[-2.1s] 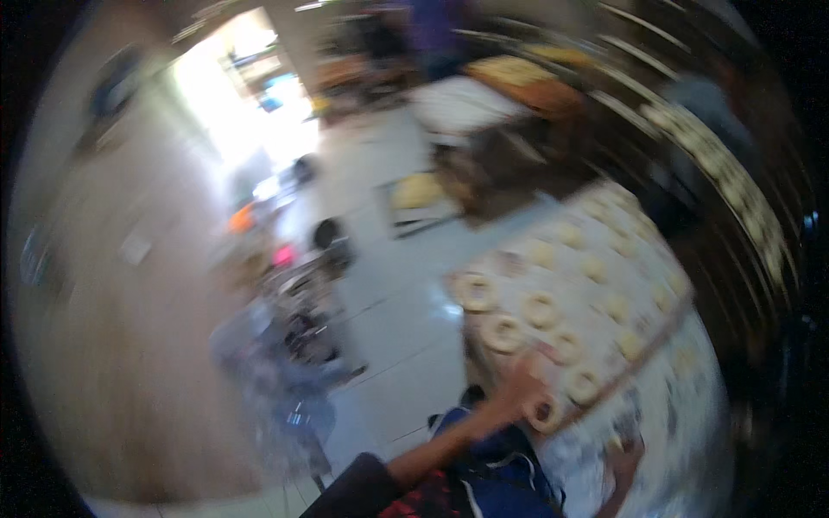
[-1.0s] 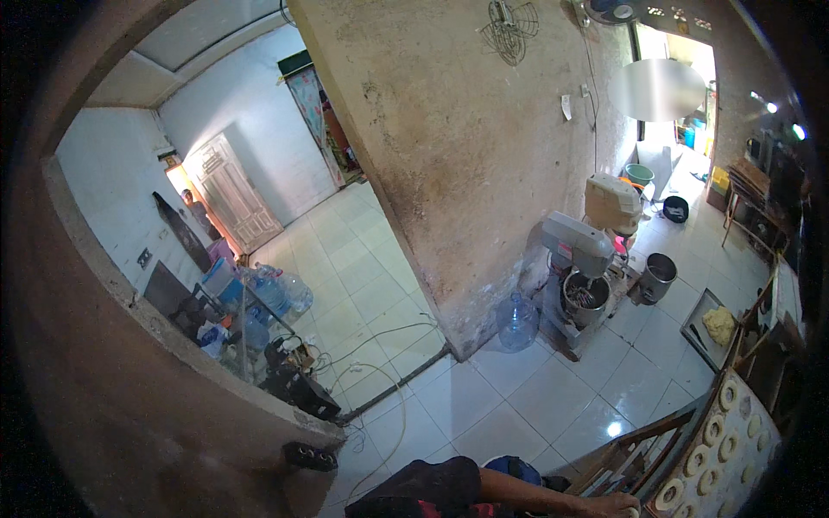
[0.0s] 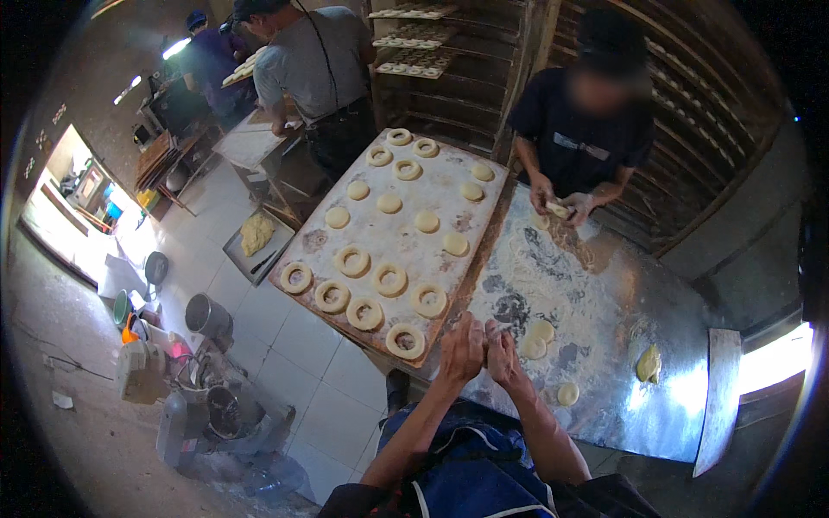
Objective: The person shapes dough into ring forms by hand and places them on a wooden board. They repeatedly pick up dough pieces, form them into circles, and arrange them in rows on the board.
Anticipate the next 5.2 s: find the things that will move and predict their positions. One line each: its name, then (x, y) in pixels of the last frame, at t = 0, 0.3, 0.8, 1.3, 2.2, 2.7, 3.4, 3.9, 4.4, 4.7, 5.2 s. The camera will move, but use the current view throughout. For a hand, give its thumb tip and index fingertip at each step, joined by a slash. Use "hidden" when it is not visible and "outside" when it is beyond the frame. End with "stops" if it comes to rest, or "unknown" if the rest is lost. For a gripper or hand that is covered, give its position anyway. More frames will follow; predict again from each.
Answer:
pale dough piece shaped into a ring: (484, 335) (447, 319) (378, 285) (314, 253) (306, 218) (301, 210) stops
pale dough piece shaped into a ring: (455, 242) (455, 242) (455, 242) (455, 242) (455, 242) (462, 245) (587, 304) (572, 306) (549, 296) (527, 291) (495, 275)
pale dough piece shaped into a ring: (337, 218) (337, 218) (337, 218) (337, 218) (337, 218) (373, 198) (557, 269) stops
left hand: (467, 324)/(470, 334) (440, 307)/(446, 317) (373, 266)/(386, 282) (324, 248)/(331, 263) (313, 211)/(308, 206) (377, 199)/(377, 182) (584, 301)/(578, 295) (574, 303)/(571, 295) (529, 265)/(534, 268) (520, 268)/(517, 273) (485, 246)/(482, 263)
right hand: (486, 322)/(482, 343) (453, 309)/(452, 325) (406, 275)/(406, 292) (337, 247)/(353, 271) (460, 225)/(475, 205) (466, 246)/(474, 235) (593, 313)/(599, 310) (578, 312)/(591, 295) (575, 282)/(554, 291) (546, 273)/(530, 291) (518, 263)/(493, 280)

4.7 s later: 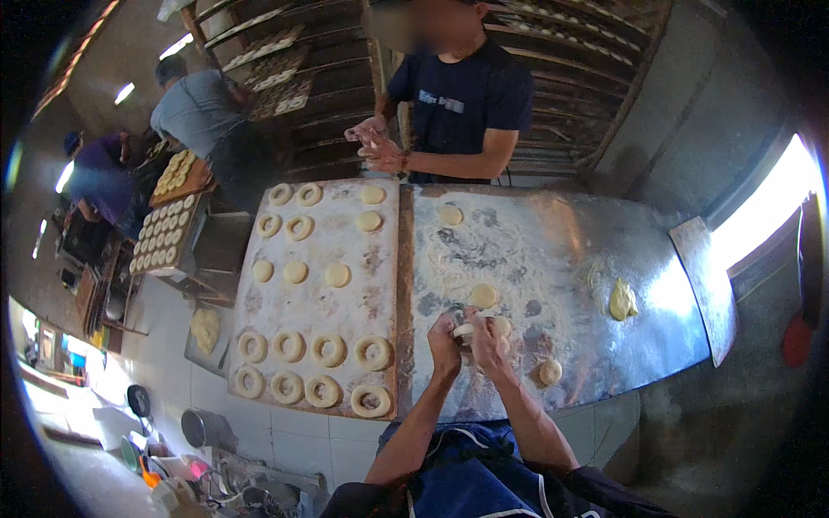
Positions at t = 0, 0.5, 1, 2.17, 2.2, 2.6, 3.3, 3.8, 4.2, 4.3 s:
pale dough piece shaped into a ring: (464, 330) (431, 334) (398, 342) (371, 335) (367, 332) (376, 306) (369, 307) stops
pale dough piece shaped into a ring: (483, 295) (483, 295) (483, 295) (483, 295) (483, 295) (483, 295) (482, 311) (498, 319) (512, 329) (505, 323)
left hand: (449, 317)/(449, 320) (411, 318)/(415, 331) (378, 325)/(383, 338) (343, 308)/(356, 323) (342, 304)/(354, 319) (363, 303)/(354, 294) (464, 323)/(458, 314) (499, 321)/(495, 317) (506, 334)/(496, 308) (490, 324)/(485, 304)
right hand: (473, 313)/(467, 327) (445, 316)/(432, 335) (396, 332)/(405, 337) (376, 328)/(375, 327) (372, 328)/(372, 322) (404, 342)/(429, 315) (487, 315)/(494, 302) (506, 329)/(518, 298) (523, 311)/(514, 312) (528, 304)/(512, 316)

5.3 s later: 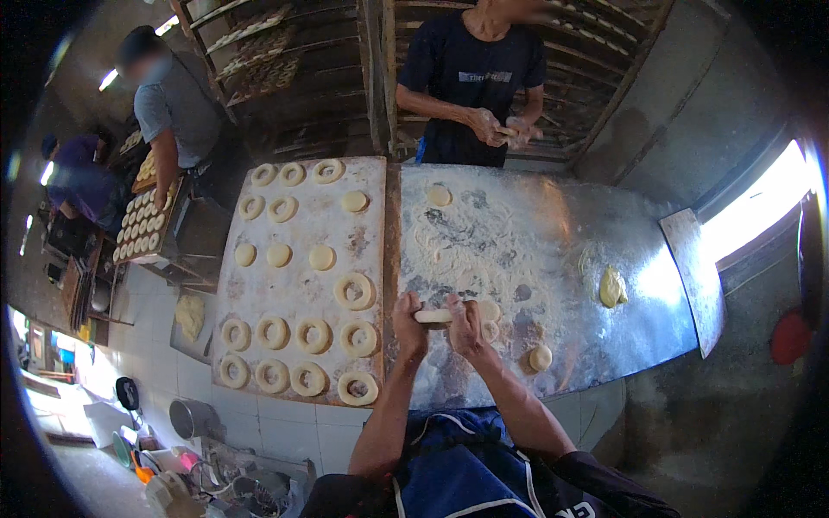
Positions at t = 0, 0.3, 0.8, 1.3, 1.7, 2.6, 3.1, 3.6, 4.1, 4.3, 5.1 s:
pale dough piece shaped into a ring: (434, 316) (408, 315) (313, 302) (316, 288) stops
pale dough piece shaped into a ring: (321, 256) (321, 256) (321, 256) (321, 256) (338, 253) (514, 307) (521, 328) (497, 325) (470, 320) (449, 321) (372, 328)
flat pale dough disc: (278, 254) (278, 254) (278, 254) (278, 254) (283, 256) (465, 304) stops
left hand: (411, 295)/(418, 311) (389, 294)/(396, 308) (292, 282)/(307, 297) (310, 280)/(300, 278) (287, 261)/(275, 252) (513, 312)/(507, 305) (513, 325)/(507, 306) (495, 313)/(492, 303) (452, 299)/(457, 313) (423, 298)/(435, 315) (339, 305)/(355, 317)
right hand: (439, 306)/(446, 317) (416, 303)/(425, 315) (329, 298)/(330, 294) (335, 263)/(324, 245) (348, 262)/(349, 244) (514, 318)/(526, 300) (529, 331)/(516, 306) (516, 300)/(502, 317) (477, 303)/(466, 320) (467, 304)/(457, 312) (379, 315)/(385, 326)

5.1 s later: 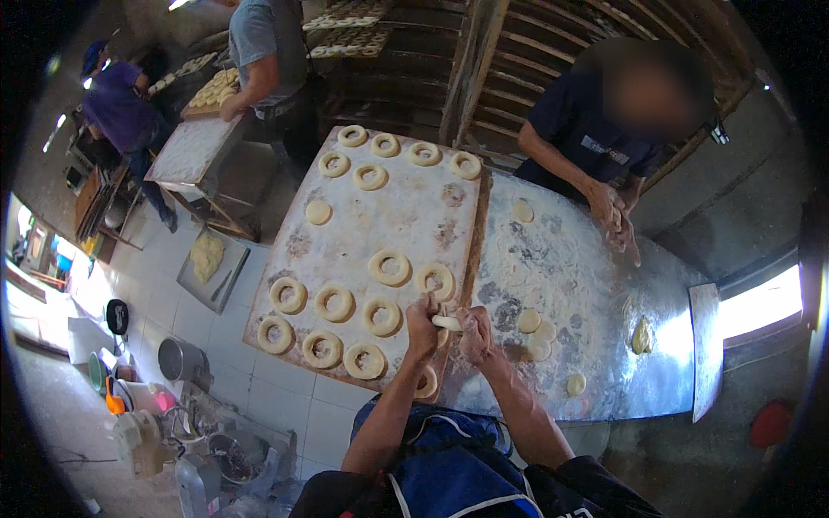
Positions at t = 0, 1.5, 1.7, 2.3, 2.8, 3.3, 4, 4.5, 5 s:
pale dough piece shaped into a ring: (447, 322) (341, 258) stops
pale dough piece shaped into a ring: (317, 211) (316, 213) (319, 214) (508, 332) stops
pale dough piece shaped into a ring: (538, 348) (538, 348) (540, 350) (568, 344) (579, 356) (572, 355) (543, 352) (522, 353) (496, 349)
left hand: (419, 292)/(432, 308) (310, 207)/(299, 198) (328, 208)/(319, 196) (551, 350)/(547, 343) (566, 358)/(560, 347) (567, 350)/(563, 339) (522, 329)/(529, 333) (515, 329)/(509, 344) (488, 333)/(479, 336)
right hand: (460, 312)/(455, 323) (539, 345)/(553, 335) (537, 354)/(550, 348) (559, 356)/(561, 340) (573, 361)/(583, 336) (569, 341)/(559, 348) (555, 339)/(536, 353) (518, 342)/(510, 350) (510, 337)/(492, 349)

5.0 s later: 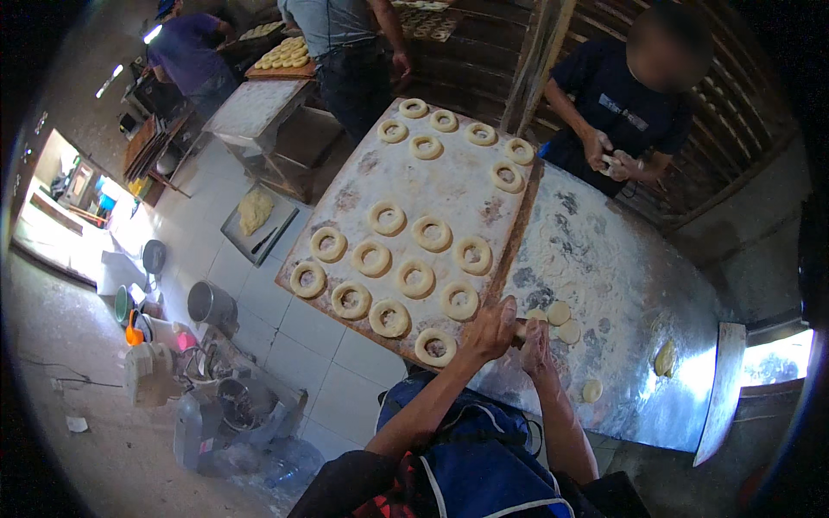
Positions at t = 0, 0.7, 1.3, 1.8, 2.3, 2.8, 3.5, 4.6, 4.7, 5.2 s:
pale dough piece shaped into a ring: (521, 330) (444, 290) (353, 205) (352, 210) (344, 207) stops
pale dough ring: (389, 317) (389, 317) (389, 317) (389, 317) (391, 317) (487, 340) (503, 370) (395, 324) stops
left hand: (516, 314)/(506, 316) (427, 260)/(436, 275) (326, 194)/(336, 208) (342, 199)/(335, 194) (384, 321)/(388, 294) (460, 306)/(467, 309) (490, 347)/(493, 353) (366, 316)/(368, 318) (370, 321)/(366, 320) (398, 319)/(379, 310)
right hand: (536, 320)/(517, 331) (455, 286)/(465, 305) (354, 209)/(364, 203) (435, 287)/(441, 270) (396, 326)/(401, 307) (501, 316)/(486, 337) (507, 363)/(510, 370) (415, 328)/(424, 292) (431, 332)/(442, 293) (564, 337)/(576, 323)

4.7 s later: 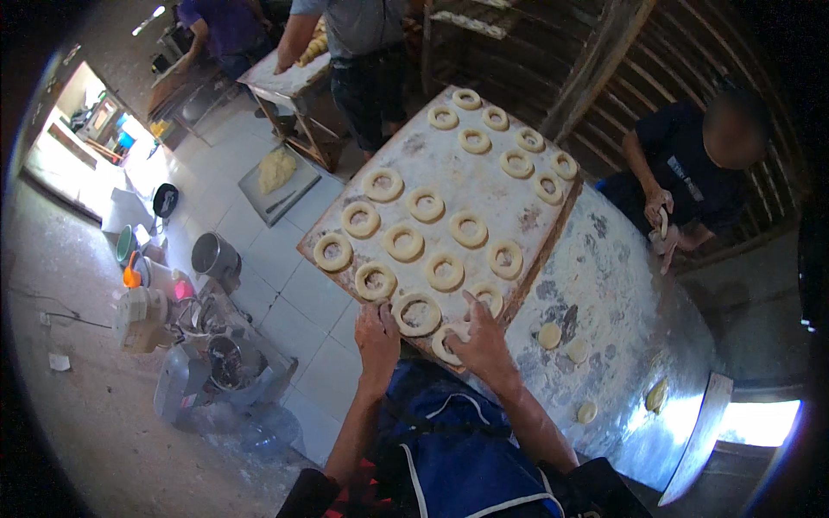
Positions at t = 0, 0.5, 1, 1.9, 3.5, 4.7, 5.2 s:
pale dough piece shaped into a ring: (549, 335) (549, 335) (546, 337) (566, 376) (522, 324) (498, 192) (488, 207)
left hand: (391, 306)/(386, 304) (421, 310)/(403, 297) (545, 346)/(542, 335) (570, 377)/(571, 354) (515, 288)/(519, 313) (479, 163)/(480, 181) (485, 196)/(481, 192)
right hand: (452, 329)/(470, 291) (572, 355)/(585, 344) (551, 345)/(560, 334) (594, 366)/(578, 358) (531, 328)/(534, 315) (506, 206)/(523, 197) (563, 384)/(590, 372)

